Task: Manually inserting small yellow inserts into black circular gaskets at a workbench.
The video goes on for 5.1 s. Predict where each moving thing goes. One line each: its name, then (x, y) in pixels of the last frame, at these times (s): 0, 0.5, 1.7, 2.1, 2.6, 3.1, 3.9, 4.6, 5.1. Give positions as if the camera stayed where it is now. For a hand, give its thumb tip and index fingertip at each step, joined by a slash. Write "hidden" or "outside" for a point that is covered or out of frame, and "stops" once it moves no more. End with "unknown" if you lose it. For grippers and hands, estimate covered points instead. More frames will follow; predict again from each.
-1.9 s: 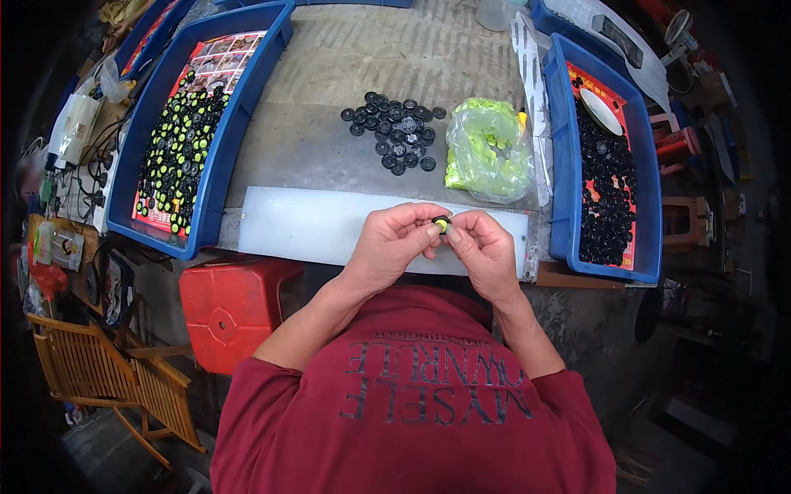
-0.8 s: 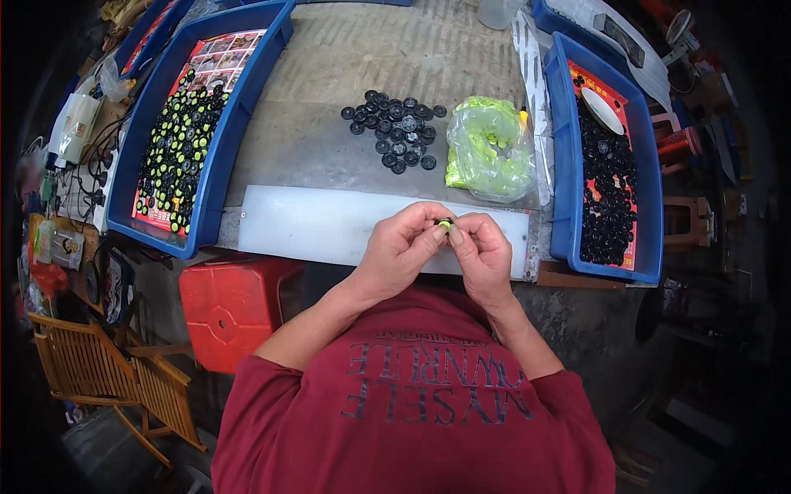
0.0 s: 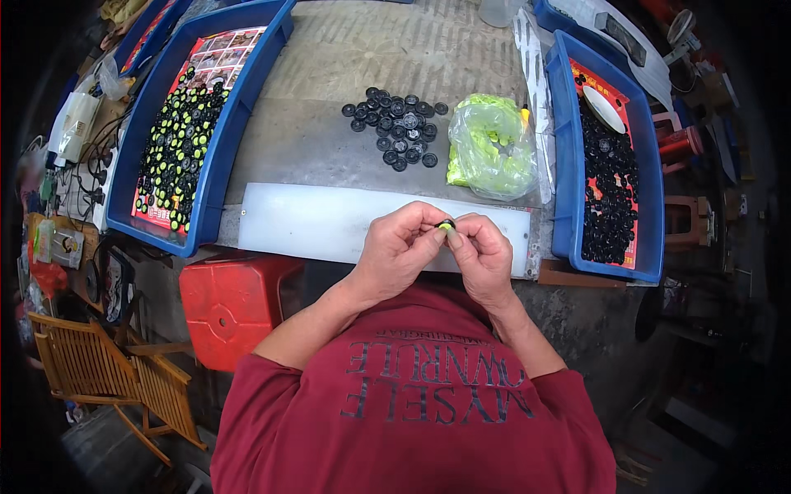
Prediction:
black round gasket: (349, 110) (349, 110) hidden (341, 121) (431, 209) (450, 219) (438, 226) (439, 211) (442, 221)
small yellow insert: hidden hidden hidden hidden hidden hidden hidden (489, 188) (458, 223)
left hand: (443, 234)/(448, 223) (436, 215)/(448, 209) (349, 115)/(350, 98) (345, 124)/(341, 115) (418, 202)/(432, 208) (443, 211)/(450, 225) (435, 224)/(440, 223) (437, 212)/(441, 201) (443, 225)/(451, 214)
right hand: (450, 232)/(451, 232) (454, 222)/(450, 224) (454, 223)/(457, 227) (454, 224)/(457, 228) (452, 214)/(452, 208) (456, 219)/(457, 219) (498, 152)/(500, 147) (498, 183)/(496, 172) (466, 212)/(466, 198)

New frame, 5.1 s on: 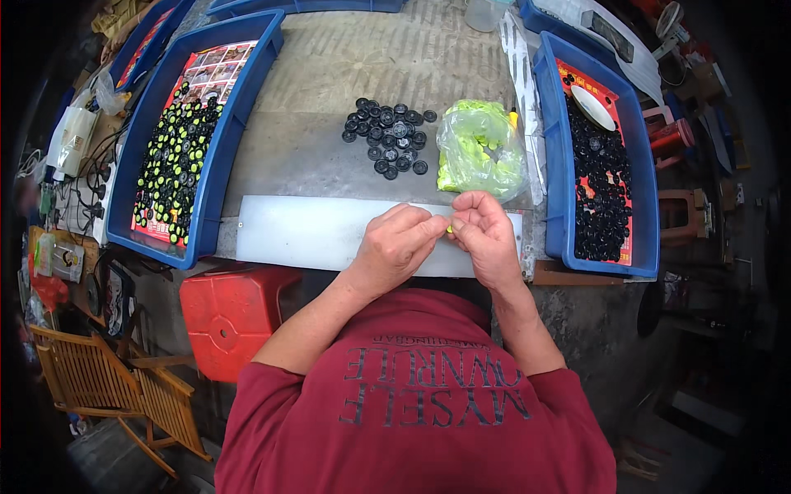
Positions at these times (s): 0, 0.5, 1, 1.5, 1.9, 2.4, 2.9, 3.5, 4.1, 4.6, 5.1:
right hand: (457, 217)/(457, 203) (456, 225)/(452, 225) (456, 224)/(452, 226) (452, 224)/(451, 230) (451, 226)/(454, 230) (451, 232)/(453, 233) (450, 226)/(447, 227) (449, 225)/(444, 230) (445, 226)/(450, 236) (445, 225)/(458, 239) (448, 229)/(446, 232)

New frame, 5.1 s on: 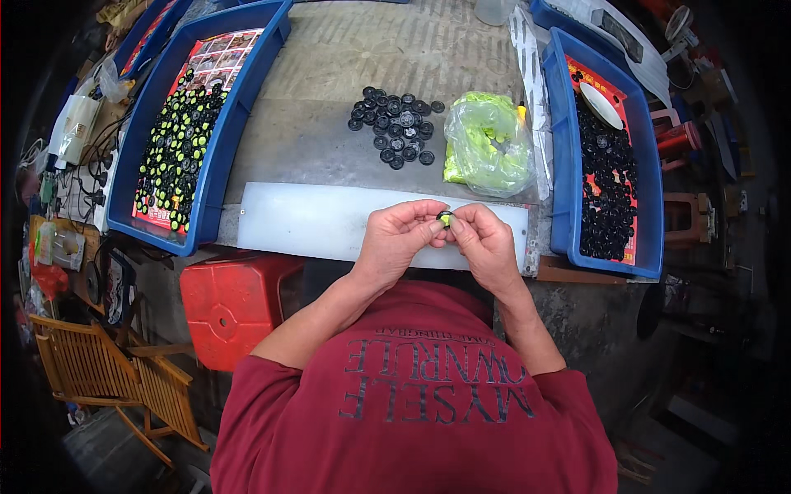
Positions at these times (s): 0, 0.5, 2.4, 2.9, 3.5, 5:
black round gasket: (445, 219) (442, 220) (444, 222) (440, 224) (441, 222) (306, 155)
small yellow insert: (445, 220) (444, 222) (444, 224) (440, 225) (441, 223) (306, 156)
left hand: (441, 222)/(447, 207) (442, 228)/(450, 214) (445, 229)/(455, 220) (443, 232)/(452, 221) (437, 226)/(450, 214) (301, 162)/(302, 150)

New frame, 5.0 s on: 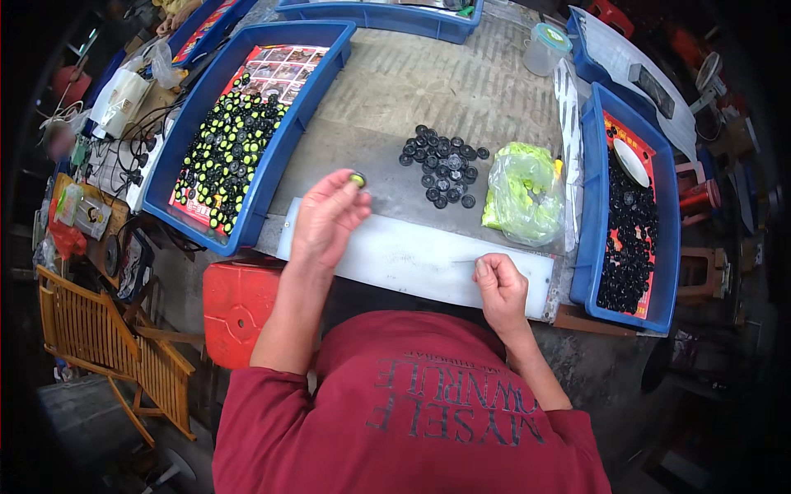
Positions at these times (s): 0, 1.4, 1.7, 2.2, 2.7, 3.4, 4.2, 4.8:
black round gasket: hidden (472, 242) (487, 256) (471, 260) (461, 257) (472, 254) stops
left hand: (352, 186)/(354, 174) (461, 241)/(467, 232) (480, 266)/(488, 252) (470, 262)/(477, 249) (461, 259)/(468, 246) (470, 254)/(478, 243) (479, 263)/(482, 256) (470, 259)/(479, 241)
right hand: (481, 264)/(481, 265) (489, 256)/(481, 262) (490, 260)/(486, 264) (540, 196)/(540, 185) (538, 197)/(540, 196) (545, 216)/(542, 214) (497, 254)/(494, 243) (493, 260)/(492, 264)

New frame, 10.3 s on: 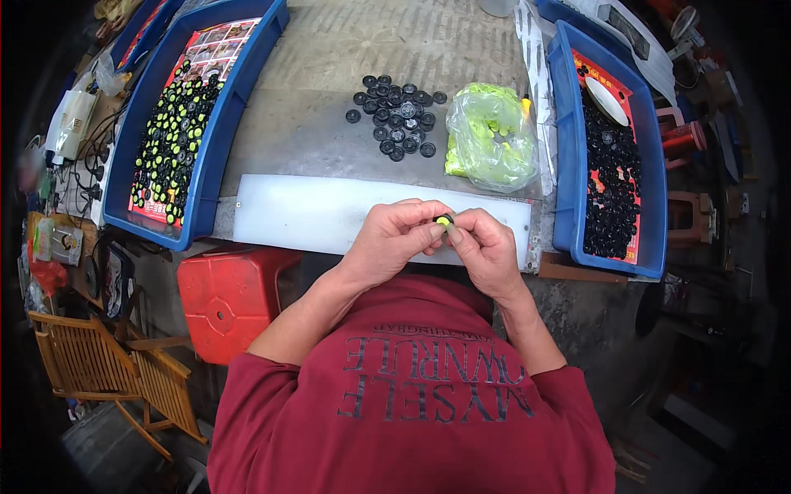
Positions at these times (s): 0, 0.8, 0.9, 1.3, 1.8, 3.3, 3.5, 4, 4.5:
black round gasket: (442, 221) (443, 224) (444, 224) (441, 217) (291, 124) hidden hidden hidden hidden
small yellow insert: (442, 222) (442, 224) (443, 225) (441, 217) (289, 124) hidden hidden hidden hidden
black round gasket: (352, 116) (352, 116) (352, 116) (352, 116) (352, 116) (449, 209) (450, 211) (436, 216) (436, 219)
left hand: (444, 229)/(454, 217) (443, 231)/(450, 220) (443, 230)/(450, 218) (438, 221)/(449, 206) (287, 131)/(291, 116) (444, 201)/(452, 199) (441, 206)/(447, 203) (435, 214)/(439, 210) (433, 214)/(438, 212)
right hand: (451, 230)/(451, 229) (449, 231)/(452, 231) (450, 231)/(451, 231) (454, 219)/(448, 223) (454, 225)/(456, 229) (457, 214)/(453, 218) (465, 203)/(463, 207) (496, 138)/(495, 130) (508, 135)/(509, 135)

